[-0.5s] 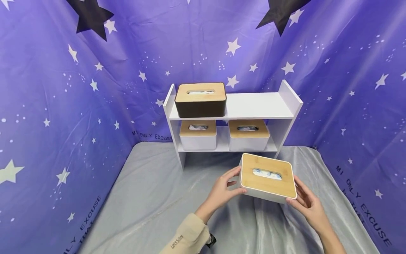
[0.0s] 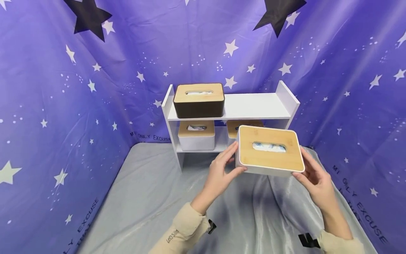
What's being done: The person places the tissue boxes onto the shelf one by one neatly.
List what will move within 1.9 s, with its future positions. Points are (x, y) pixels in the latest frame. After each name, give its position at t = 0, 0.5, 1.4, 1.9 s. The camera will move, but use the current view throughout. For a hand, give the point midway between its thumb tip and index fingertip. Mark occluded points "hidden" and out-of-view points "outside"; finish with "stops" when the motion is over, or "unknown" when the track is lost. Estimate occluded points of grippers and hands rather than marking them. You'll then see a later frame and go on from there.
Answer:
white tissue box with wooden lid: (269, 150) (272, 125) (262, 111) (259, 101)
left hand: (246, 156) (246, 131) (240, 118) (241, 118)
right hand: (302, 161) (307, 131) (297, 116) (289, 112)

